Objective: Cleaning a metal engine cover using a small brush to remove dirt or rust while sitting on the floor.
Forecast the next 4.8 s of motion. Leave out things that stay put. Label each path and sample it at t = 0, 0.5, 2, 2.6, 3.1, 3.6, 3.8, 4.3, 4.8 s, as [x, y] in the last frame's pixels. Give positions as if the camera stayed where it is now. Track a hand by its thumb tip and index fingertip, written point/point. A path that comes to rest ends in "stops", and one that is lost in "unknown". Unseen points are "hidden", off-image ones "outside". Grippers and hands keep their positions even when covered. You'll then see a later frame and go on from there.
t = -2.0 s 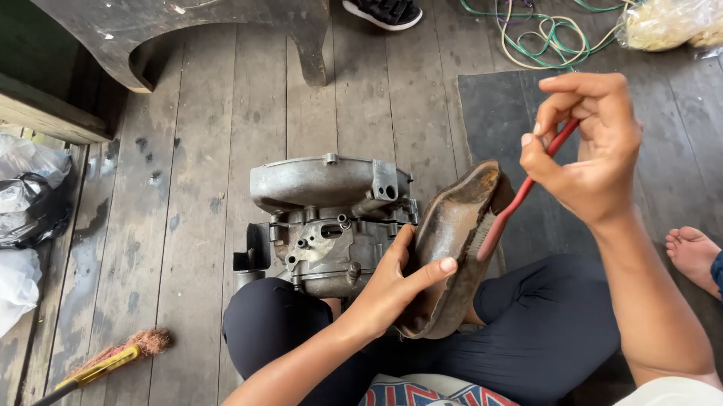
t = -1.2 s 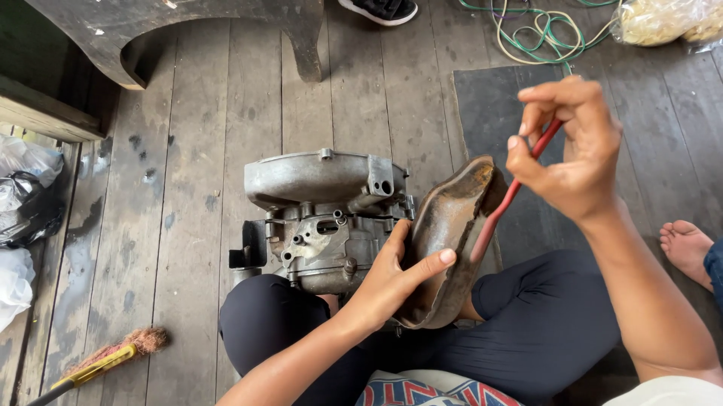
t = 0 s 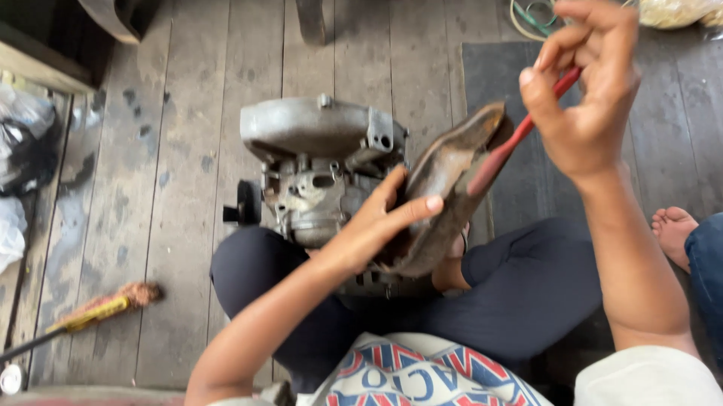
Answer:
rusty metal engine cover: [445, 189] [378, 170] [387, 159] [405, 139] [396, 184] [349, 164] [330, 142] [305, 97] [306, 104]
small red brush: [522, 133] hidden [426, 214] [496, 95] [424, 193] [420, 107] [394, 159] [446, 121] [481, 97]
left hand: [426, 204]/[414, 172] [339, 174]/[387, 170] [354, 165]/[406, 158] [389, 147]/[402, 154] [366, 186]/[401, 178] [319, 173]/[368, 180] [301, 151]/[360, 157] [262, 91]/[311, 109] [269, 101]/[311, 111]
right hand: [530, 73]/[565, 10] [440, 76]/[501, 90] [467, 211]/[441, 207] [510, 111]/[518, 89] [454, 194]/[440, 184] [445, 108]/[437, 95] [417, 148]/[411, 134] unknown

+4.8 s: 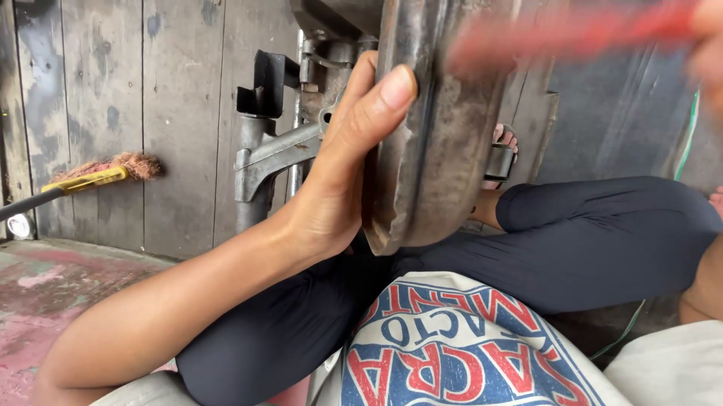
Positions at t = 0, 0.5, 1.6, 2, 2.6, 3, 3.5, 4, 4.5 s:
rusty metal engine cover: [443, 85] [495, 118] [508, 124] [513, 122] [525, 129] [498, 137] [527, 131] [534, 136] [509, 160]
small red brush: [638, 25] hidden hidden hidden [615, 58] [577, 77] [619, 76] [625, 82] [673, 52]
left hand: [393, 92]/[431, 75] [433, 147]/[424, 73] [406, 310]/[403, 300] [429, 206]/[416, 192] [384, 272]/[381, 265] [406, 246]/[405, 250] [375, 248]/[370, 239] [417, 284]/[418, 241] [455, 135]/[503, 102]
right hand: [677, 108]/[707, 74] [507, 171]/[523, 43] [569, 87]/[531, 88] [573, 87]/[542, 85] [575, 133]/[550, 71] [546, 141]/[524, 59] [579, 130]/[564, 53] [580, 140]/[567, 59] [569, 201]/[568, 62]

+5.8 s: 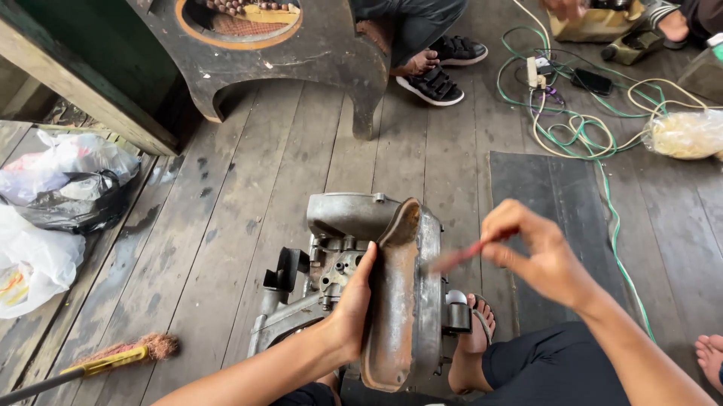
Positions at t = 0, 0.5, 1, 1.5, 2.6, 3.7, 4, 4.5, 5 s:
rusty metal engine cover: [398, 295] [400, 298] [398, 300] [382, 297] [394, 294] [393, 293] [396, 293] [392, 287] [400, 285]
small red brush: [477, 248] [479, 233] [474, 246] [458, 302] [467, 283] [466, 279] [479, 249] [470, 277] [486, 235]
left hand: [372, 243]/[418, 263] [368, 244]/[416, 268] [366, 244]/[412, 265] [349, 245]/[389, 262] [362, 242]/[403, 263] [362, 239]/[402, 259] [368, 238]/[423, 255] [365, 235]/[413, 251] [369, 233]/[411, 250]
right hand: [483, 256]/[490, 245] [483, 247]/[487, 238] [483, 255]/[483, 249] [467, 295]/[468, 286] [479, 282]/[483, 272] [480, 281]/[481, 268] [487, 260]/[487, 250] [484, 275]/[482, 261] [495, 244]/[495, 233]

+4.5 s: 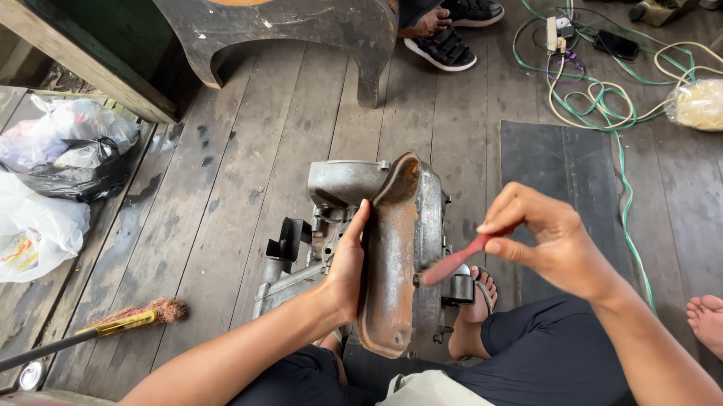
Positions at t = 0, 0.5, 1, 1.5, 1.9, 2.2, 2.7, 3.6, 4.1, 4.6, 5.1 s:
rusty metal engine cover: [393, 257] [402, 255] [408, 254] [441, 293] [454, 305] [456, 309] [420, 287] [417, 285] [440, 290] [454, 339] [495, 359]
small red brush: [474, 247] [494, 204] [501, 252] [561, 307] [569, 360] [600, 320] [514, 300] [515, 288] [524, 314] [579, 352] outside
left hand: [366, 203]/[416, 220] [370, 201]/[414, 220] [377, 184]/[421, 205] [428, 222]/[475, 264] [466, 222]/[495, 250] [456, 235]/[480, 260] [411, 221]/[435, 242] [417, 219]/[439, 253] [444, 224]/[460, 258] [486, 265]/[495, 311] [541, 294]/[528, 326]
right hand: [489, 245]/[488, 230] [503, 213]/[503, 201] [514, 253]/[517, 236] [559, 319]/[585, 314] [592, 365]/[598, 349] [601, 328]/[628, 329] [515, 308]/[536, 303] [518, 296]/[539, 293] [531, 317]/[549, 306] [596, 355]/[624, 350] [674, 405]/outside

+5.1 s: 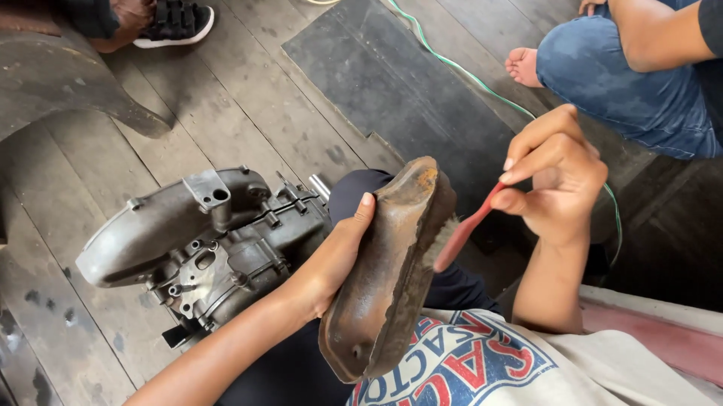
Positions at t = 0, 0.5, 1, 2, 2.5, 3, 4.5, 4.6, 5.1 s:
rusty metal engine cover: [387, 271] [368, 277] [346, 269] [324, 283] [326, 272] [307, 278] [313, 286] [310, 281] [302, 274]
small red brush: [480, 214] [452, 199] [408, 183] [336, 274] [334, 227] [329, 184] [324, 224] [326, 190] [297, 196]
left hand: [366, 198]/[399, 218] [341, 212]/[378, 232] [317, 219]/[354, 233] [280, 238]/[330, 248] [281, 234]/[329, 239] [253, 236]/[309, 243] [259, 238]/[312, 242] [256, 238]/[311, 239] [249, 233]/[300, 228]
right hand: [483, 203]/[506, 187] [455, 191]/[480, 175] [411, 183]/[431, 162] [338, 252]/[337, 224] [332, 221]/[336, 198] [327, 179]/[339, 156] [328, 223]/[329, 150] [332, 192]/[335, 103] [312, 211]/[301, 101]

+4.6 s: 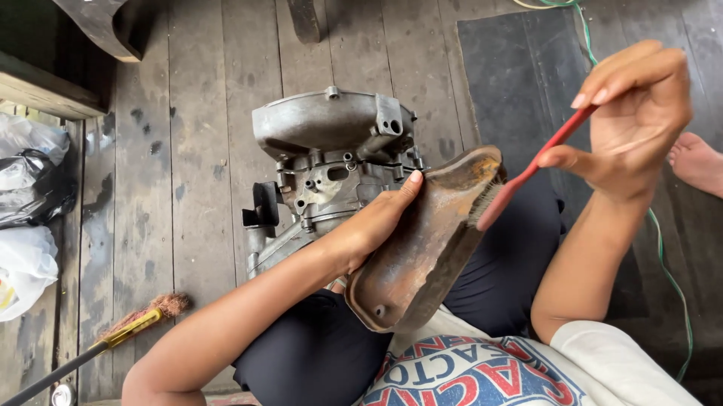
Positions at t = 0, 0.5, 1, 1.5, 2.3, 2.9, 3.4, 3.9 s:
rusty metal engine cover: [427, 241] [420, 230] [408, 238] [405, 240] [412, 225] [411, 229] [418, 236] [410, 230]
small red brush: [531, 169] [503, 159] [458, 232] [474, 221] [477, 205] [531, 129] hidden hidden
left hand: [416, 175]/[439, 206] [408, 168]/[435, 190] [407, 174]/[430, 202] [406, 184]/[436, 216] [410, 163]/[429, 194] [404, 165]/[426, 195] [415, 157]/[421, 190] [392, 156]/[402, 187]
right hand: [539, 174]/[611, 95] [503, 180]/[589, 76] [468, 234]/[549, 131] [477, 218]/[520, 141] [478, 208]/[524, 112] [534, 122]/[599, 47] outside unknown

